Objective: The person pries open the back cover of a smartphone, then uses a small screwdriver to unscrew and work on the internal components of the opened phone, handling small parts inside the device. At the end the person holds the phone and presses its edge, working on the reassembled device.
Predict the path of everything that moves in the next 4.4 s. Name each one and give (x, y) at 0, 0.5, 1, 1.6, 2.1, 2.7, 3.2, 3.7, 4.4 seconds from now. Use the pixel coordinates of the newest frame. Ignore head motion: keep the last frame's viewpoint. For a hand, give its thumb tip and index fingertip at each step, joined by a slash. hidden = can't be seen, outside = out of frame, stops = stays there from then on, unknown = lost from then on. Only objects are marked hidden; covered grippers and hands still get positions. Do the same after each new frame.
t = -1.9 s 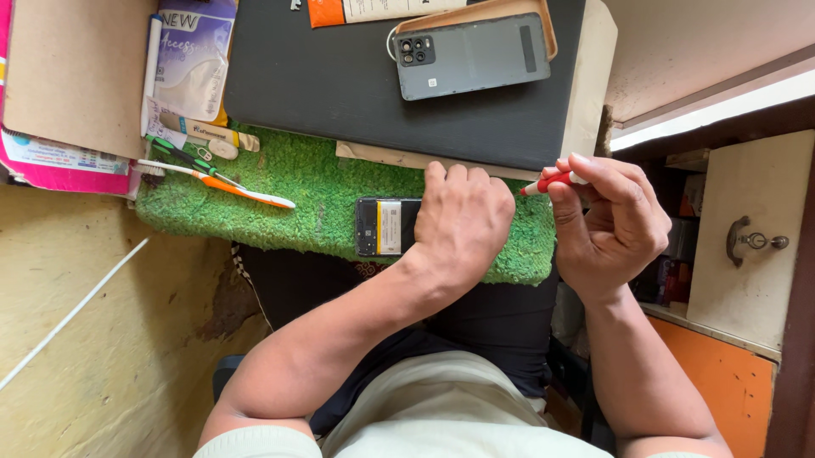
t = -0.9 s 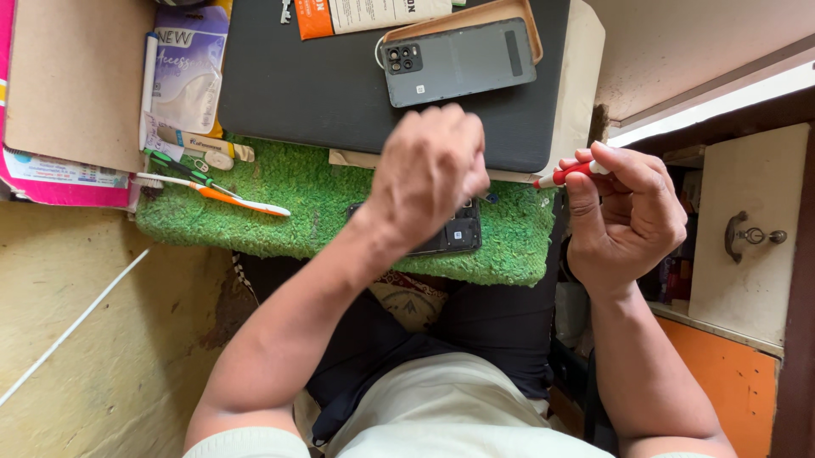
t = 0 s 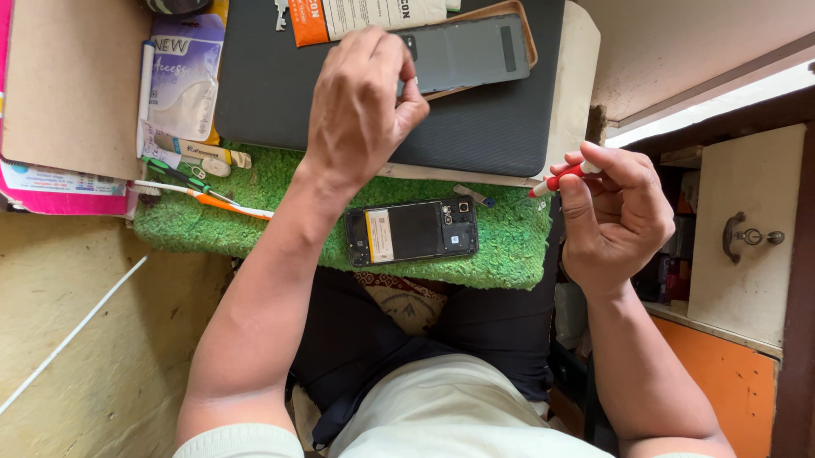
small red and white screwdriver: (559, 181) (561, 52) (534, 105) (554, 112) (550, 85) (558, 199) (522, 222) (520, 226) (505, 242)
gray phone back cover: (456, 56) (456, 56) (447, 118) (458, 92) (441, 62) stops
peach phone case: (474, 17) (474, 17) (459, 116) stops
left hand: (410, 82)/(402, 80) (403, 56)/(395, 47) (403, 86)/(386, 72) (390, 121)/(377, 117) (416, 137)/(414, 130) (448, 228)/(429, 195) (454, 263)/(439, 200) stops
right hand: (568, 173)/(583, 152) (509, 98)/(528, 3) (493, 156)/(505, 73) (519, 90)/(518, 88) (525, 53)/(521, 39) (547, 195)/(571, 169) (510, 224)/(528, 193) (507, 224)/(524, 195) (507, 261)/(508, 226)

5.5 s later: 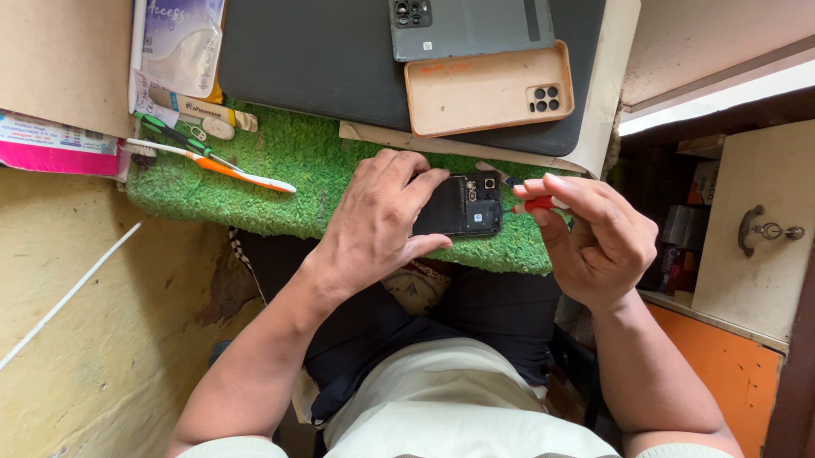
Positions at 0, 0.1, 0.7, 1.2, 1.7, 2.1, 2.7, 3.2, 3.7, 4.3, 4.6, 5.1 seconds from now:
small red and white screwdriver: (536, 204) (538, 205) (515, 212) (504, 222) (502, 220) (504, 219) (499, 227) (497, 223) (497, 217) (504, 218) (509, 209) (520, 182)
left hand: (444, 249)/(443, 174) (445, 249)/(445, 172) (449, 250)/(447, 172) (448, 249)/(454, 178) (452, 239)/(468, 224) stops
right hand: (532, 203)/(547, 172) (535, 204)/(552, 173) (504, 212)/(522, 181) (483, 224)/(500, 192) (498, 224)/(504, 198) (508, 225)/(509, 203) (485, 235)/(491, 202) (495, 223)/(494, 205) (497, 238)/(502, 206) (513, 227)/(507, 196) (506, 210)/(517, 179) (518, 186)/(540, 146)

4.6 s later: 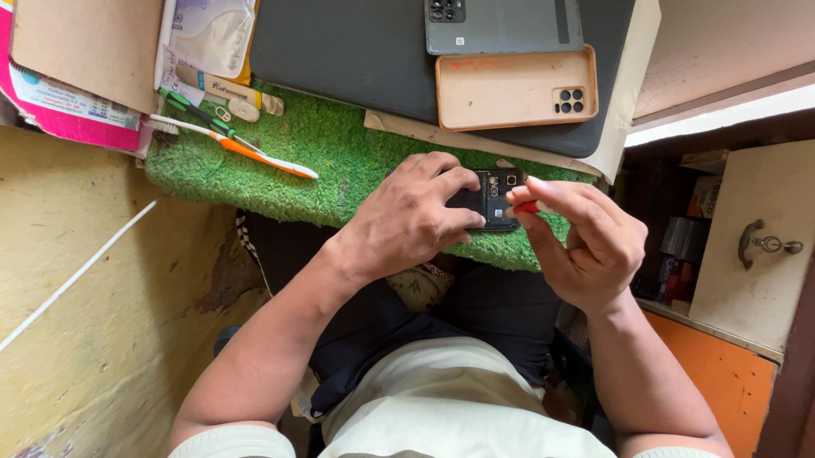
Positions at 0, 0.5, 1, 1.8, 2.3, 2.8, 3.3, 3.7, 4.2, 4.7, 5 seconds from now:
small red and white screwdriver: (525, 207) (537, 182) (546, 160) (528, 147) (524, 169) (529, 159) (529, 154) (530, 154) (529, 157) stops
left hand: (465, 240)/(477, 221) (464, 239)/(478, 222) (465, 240)/(478, 221) (458, 244)/(468, 189) (425, 242)/(430, 171) (433, 240)/(435, 169) (432, 243)/(438, 169) (432, 241)/(438, 166) (432, 242)/(437, 163) (425, 253)/(435, 163) (433, 233)/(411, 155)
right hand: (521, 209)/(535, 178) (534, 186)/(561, 147) (545, 161)/(574, 128) (514, 148)/(531, 114) (544, 172)/(535, 144) (514, 159)/(535, 135) (531, 154)/(535, 124) (543, 156)/(543, 119) (505, 164)/(529, 125) (510, 163)/(521, 127) (503, 164)/(522, 124)

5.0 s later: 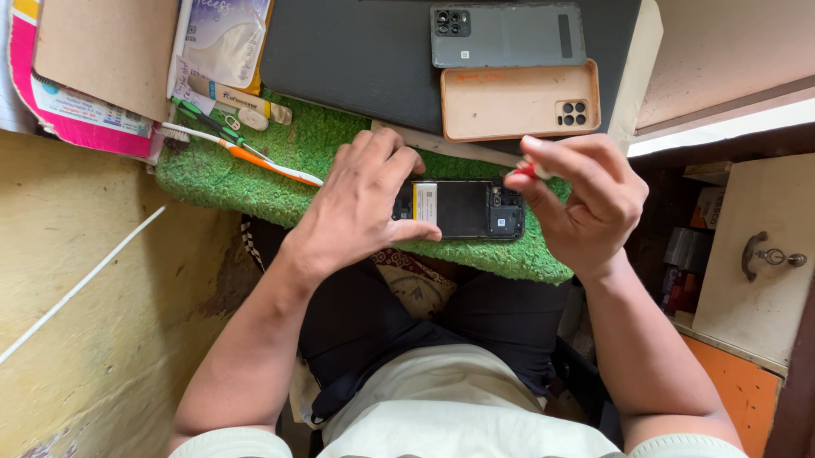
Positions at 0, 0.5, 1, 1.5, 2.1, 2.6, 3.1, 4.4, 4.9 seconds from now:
opened black smartphone: (457, 210) (457, 208) (462, 213) (485, 127) (471, 87) (452, 115) (444, 206) (465, 217) (480, 223)
small red and white screwdriver: (527, 169) (525, 164) (569, 157) (665, 67) (574, 55) (613, 72) (592, 161) (549, 207) (546, 208)
left hand: (436, 241)/(416, 164) (450, 239)/(413, 170) (456, 238)/(423, 192) (449, 147)/(426, 138) (444, 95)/(442, 99) (438, 167)/(401, 144) (440, 231)/(421, 183) (453, 259)/(476, 181) (482, 192)/(479, 191)
right hand: (506, 175)/(525, 136) (537, 162)/(526, 142) (593, 154)/(598, 126) (663, 73)/(697, 25) (589, 55)/(565, 37) (621, 81)/(612, 47) (589, 167)/(597, 141) (521, 197)/(523, 183) (515, 200)/(518, 189)

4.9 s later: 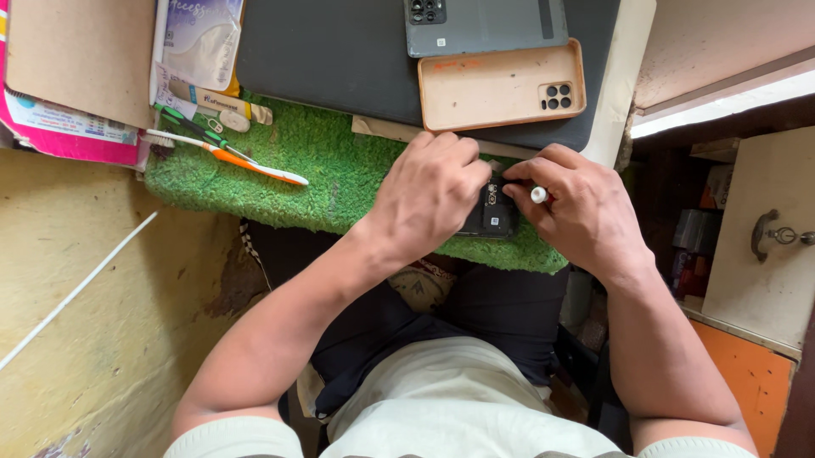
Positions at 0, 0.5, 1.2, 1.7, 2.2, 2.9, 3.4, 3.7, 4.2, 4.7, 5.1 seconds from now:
opened black smartphone: (474, 214) (449, 202) (446, 202) (448, 202) (448, 201) (448, 201) (447, 201) (447, 201) (449, 204) (452, 203) (471, 204)
small red and white screwdriver: (540, 196) (537, 195) (539, 196) (536, 196) (535, 195) (534, 194) (535, 195) (535, 195) (535, 197) (542, 194) (574, 155)
left hand: (474, 183)/(472, 182) (497, 185)/(489, 189) (510, 191)/(492, 183) (492, 179)/(483, 170) (490, 182)/(486, 173) (494, 182)/(488, 170) (490, 174)/(484, 160) (488, 171)/(484, 162) (469, 88)/(465, 81) (405, 225)/(399, 159) (425, 235)/(417, 161)
right hand: (508, 190)/(512, 178) (525, 201)/(526, 183) (534, 203)/(527, 179) (529, 200)/(530, 184) (527, 200)/(528, 182) (529, 199)/(530, 183) (528, 198)/(527, 179) (521, 193)/(524, 178) (506, 187)/(510, 175) (515, 190)/(522, 173) (562, 171)/(554, 106)

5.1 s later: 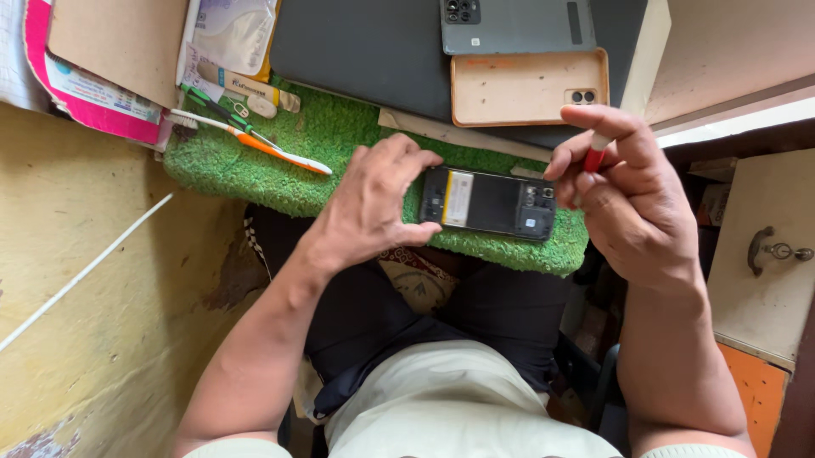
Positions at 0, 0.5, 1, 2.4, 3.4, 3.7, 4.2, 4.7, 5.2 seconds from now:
opened black smartphone: (488, 204) (499, 210) (495, 213) (494, 216) (507, 207) stops
small red and white screwdriver: (593, 159) (507, 184) (501, 186) (491, 210) (553, 164) (564, 157) (516, 171) (497, 152) (480, 158)
left hand: (436, 234)/(434, 159) (454, 243)/(455, 165) (455, 244)/(455, 165) (464, 212)/(464, 204) (461, 162)/(454, 161) (464, 90)/(461, 92) (457, 216)/(433, 158) (447, 241)/(444, 168) (449, 241)/(447, 169)
right hand: (581, 175)/(577, 111) (496, 191)/(507, 152) (492, 193)/(501, 158) (499, 212)/(490, 192) (562, 161)/(571, 140) (575, 156)/(586, 131) (523, 170)/(534, 136) (498, 150)/(511, 118) (464, 177)/(473, 133)

